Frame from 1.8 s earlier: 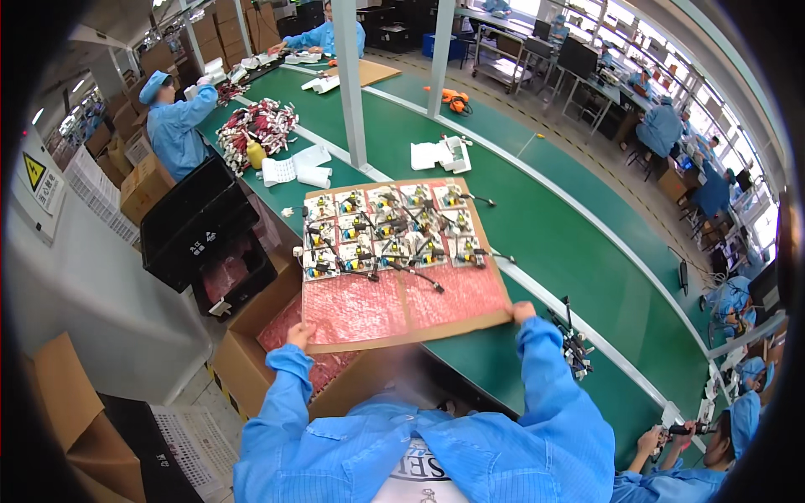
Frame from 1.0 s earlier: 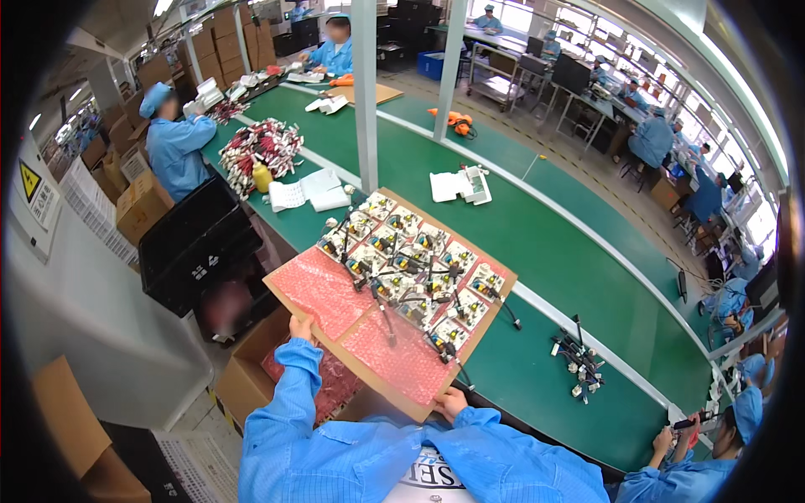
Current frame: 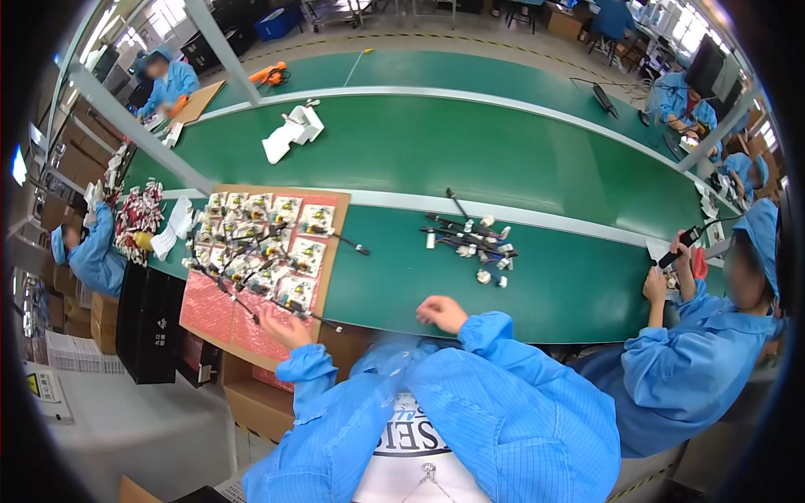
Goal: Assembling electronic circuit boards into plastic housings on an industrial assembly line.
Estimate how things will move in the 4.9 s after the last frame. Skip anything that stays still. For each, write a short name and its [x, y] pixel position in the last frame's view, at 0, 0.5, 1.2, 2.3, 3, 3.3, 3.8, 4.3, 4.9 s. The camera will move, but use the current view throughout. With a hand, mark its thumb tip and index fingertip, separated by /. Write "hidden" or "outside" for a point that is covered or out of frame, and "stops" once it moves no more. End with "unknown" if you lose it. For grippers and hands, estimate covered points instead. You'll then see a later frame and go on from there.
bunch of black cables with white connectors: [474, 241] [468, 232] [363, 252] stops
white plastic housing with hinged lid and red wires: [293, 132] [293, 132] [293, 132] [450, 207] [445, 259] [441, 259] [452, 253] stops
circuit board with black cable: [316, 219] [319, 216] [319, 216] [319, 216] [319, 216] [319, 216] [399, 220] [415, 260] [410, 252]
left hand: [289, 315]/[271, 305] [427, 281]/[433, 264] [300, 181]/[303, 171] [396, 170]/[409, 166] [310, 239]/[293, 232] [294, 223]/[290, 219] [362, 208]/[376, 207] [385, 234]/[428, 231] [393, 217]/[434, 225]
right hand: [421, 309]/[419, 310] [457, 250]/[464, 215] [352, 299]/[340, 292] [497, 218]/[504, 183] [487, 280]/[481, 264] [483, 276]/[479, 258] [444, 250]/[441, 233] [444, 264]/[440, 257] [462, 237]/[456, 228]

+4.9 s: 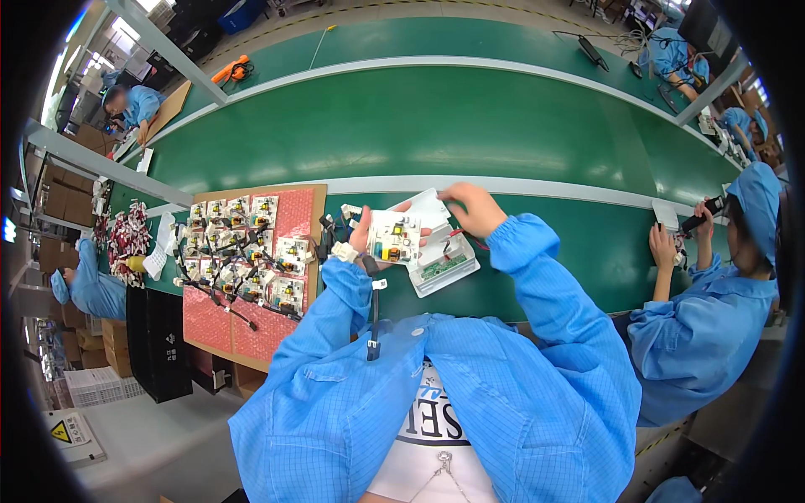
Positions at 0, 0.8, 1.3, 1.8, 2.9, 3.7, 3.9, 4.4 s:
white plastic housing with hinged lid and red wires: [434, 243] [448, 259] [448, 262] [445, 263] [443, 259] [452, 239] stops
circuit board with black cable: [394, 238] [409, 265] [414, 269] [419, 273] [420, 273] [445, 263] [445, 269] [443, 271]
left hand: [365, 204]/[414, 205] [390, 230]/[427, 242] [403, 233]/[432, 250] [408, 240]/[431, 255] [411, 237]/[406, 247] [435, 231]/[433, 232] [432, 242]/[432, 243] [429, 241]/[429, 244]
right hand: [448, 215]/[439, 206] [446, 267]/[448, 275] [445, 267]/[444, 274] [446, 267]/[444, 273] [456, 312]/[449, 279] [479, 281]/[469, 266] [475, 293]/[470, 274] [472, 295]/[467, 274]

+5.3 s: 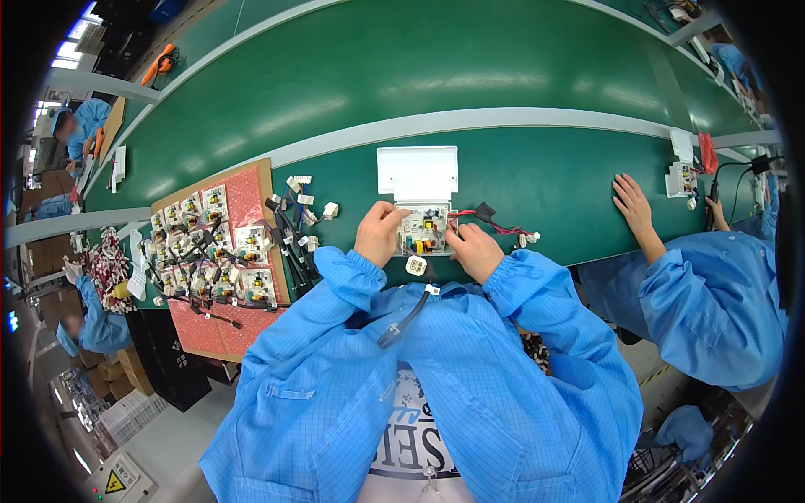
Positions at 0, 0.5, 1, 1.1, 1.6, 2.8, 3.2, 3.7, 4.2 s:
left hand: [397, 221]/[405, 211] [396, 247]/[414, 223] [413, 214]/[393, 209] [415, 215]/[394, 210] [417, 211]/[401, 208] [420, 212]/[406, 203] [419, 212]/[407, 202] [428, 212]/[410, 198] [428, 209]/[409, 201]

